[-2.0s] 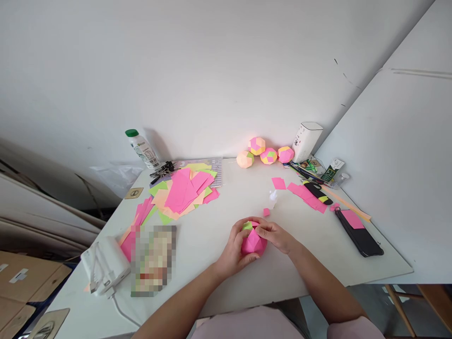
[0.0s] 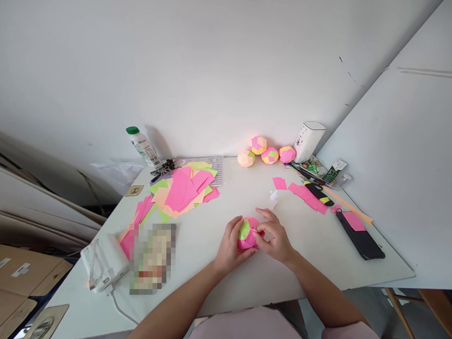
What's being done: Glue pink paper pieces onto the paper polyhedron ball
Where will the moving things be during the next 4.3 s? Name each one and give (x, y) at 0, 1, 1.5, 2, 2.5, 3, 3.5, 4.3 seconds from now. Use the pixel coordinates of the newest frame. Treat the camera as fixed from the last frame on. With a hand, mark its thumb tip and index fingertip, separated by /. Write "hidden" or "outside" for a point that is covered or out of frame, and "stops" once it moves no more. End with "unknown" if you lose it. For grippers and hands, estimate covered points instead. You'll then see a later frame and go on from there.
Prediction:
right hand: (255, 233)/(256, 238) (254, 231)/(251, 228) (254, 233)/(252, 232) (253, 236)/(251, 232) (251, 239)/(250, 233) (251, 242)/(248, 231) (252, 239)/(251, 230) (254, 236)/(255, 232)

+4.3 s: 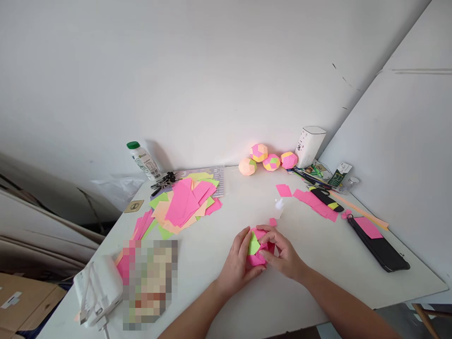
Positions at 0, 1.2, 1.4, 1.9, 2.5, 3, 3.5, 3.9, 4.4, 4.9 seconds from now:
left hand: (264, 266)/(253, 232) (264, 265)/(254, 232) (262, 264)/(253, 232) (253, 264)/(260, 244) (252, 265)/(260, 252) (252, 265)/(258, 250) (261, 268)/(258, 245) (260, 263)/(257, 244) (259, 262)/(261, 238) (266, 268)/(251, 231)

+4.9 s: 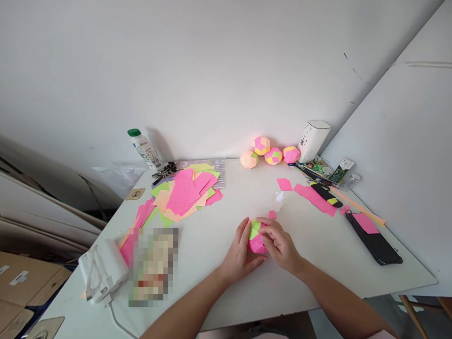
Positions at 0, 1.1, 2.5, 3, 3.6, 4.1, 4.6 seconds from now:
pink and green paper polyhedron ball: (258, 236) (254, 228) (248, 237) (249, 243) (249, 243) (249, 247) (250, 250)
small white glue bottle: (279, 201) (279, 201) (279, 201) (279, 201) (283, 201) (278, 200) (261, 217)
left hand: (264, 257)/(251, 222) (241, 235)/(244, 215) (237, 231)/(244, 220) (241, 233)/(249, 221) (243, 231)/(249, 223) (244, 233)/(251, 226) (246, 237)/(253, 229)
right hand: (265, 235)/(258, 235) (263, 233)/(261, 217) (257, 235)/(253, 228) (254, 227)/(249, 225) (284, 208)/(288, 195) (276, 208)/(273, 195) (253, 229)/(254, 215)

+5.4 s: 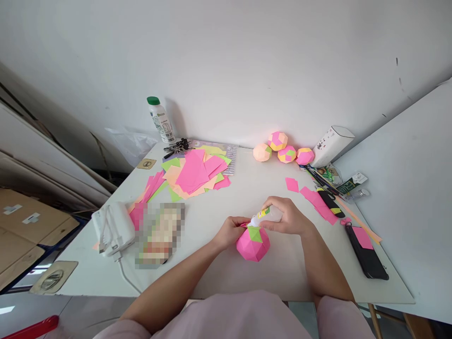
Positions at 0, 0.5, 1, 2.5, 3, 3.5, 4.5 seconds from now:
pink and green paper polyhedron ball: (253, 243) (253, 243) (255, 244) (255, 244) (253, 242) (253, 238) (254, 232)
small white glue bottle: (267, 216) (265, 213) (266, 212) (266, 211) (264, 210) (298, 186) (296, 208)
left hand: (249, 230)/(259, 223) (249, 231)/(259, 229) (248, 233)/(259, 231) (248, 233)/(257, 234) (247, 230)/(258, 226) (247, 226)/(257, 221) (240, 223)/(256, 214)
right hand: (260, 224)/(264, 213) (258, 219)/(261, 210) (257, 215)/(261, 209) (259, 212)/(262, 207) (260, 209)/(262, 206) (304, 192)/(298, 189) (291, 219)/(287, 218)

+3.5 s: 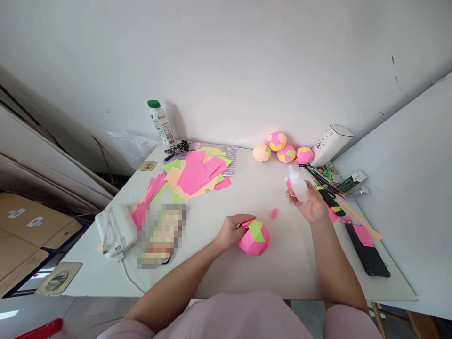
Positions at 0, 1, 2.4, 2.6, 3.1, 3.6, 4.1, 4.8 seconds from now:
small white glue bottle: (297, 185) (296, 207) stops
left hand: (248, 226)/(258, 220) (241, 222)/(256, 213) (244, 223)/(251, 225) (243, 224)/(248, 229) (245, 225)/(253, 228) (247, 227)/(254, 233) (246, 227)/(253, 234) (249, 229)/(257, 233)
right hand: (303, 191)/(298, 188) (292, 218)/(287, 217) (266, 224)/(260, 213) (266, 225)/(259, 214) (263, 227)/(258, 214) stops

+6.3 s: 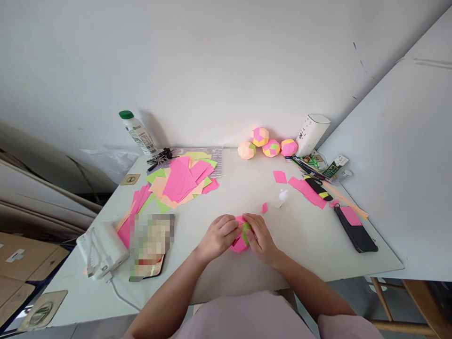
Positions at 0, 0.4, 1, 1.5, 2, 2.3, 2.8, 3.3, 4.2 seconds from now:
pink and green paper polyhedron ball: (240, 234) (240, 235) (240, 234) (242, 232) (246, 226) (249, 224) (252, 226) (253, 231) (246, 227)
left hand: (237, 228)/(243, 232) (235, 225)/(243, 229) (230, 225)/(240, 229) (228, 225)/(235, 231) (239, 232)/(243, 214) (246, 232)/(244, 208) (251, 239)/(244, 208) (259, 251)/(250, 214) (247, 231)/(251, 218)
right hand: (247, 230)/(241, 216) (247, 230)/(241, 216) (247, 229)/(243, 215) (248, 227)/(246, 214) (248, 232)/(250, 210) (260, 219)/(256, 206) (261, 216)/(256, 207) (263, 217)/(256, 215) (256, 221)/(255, 231)

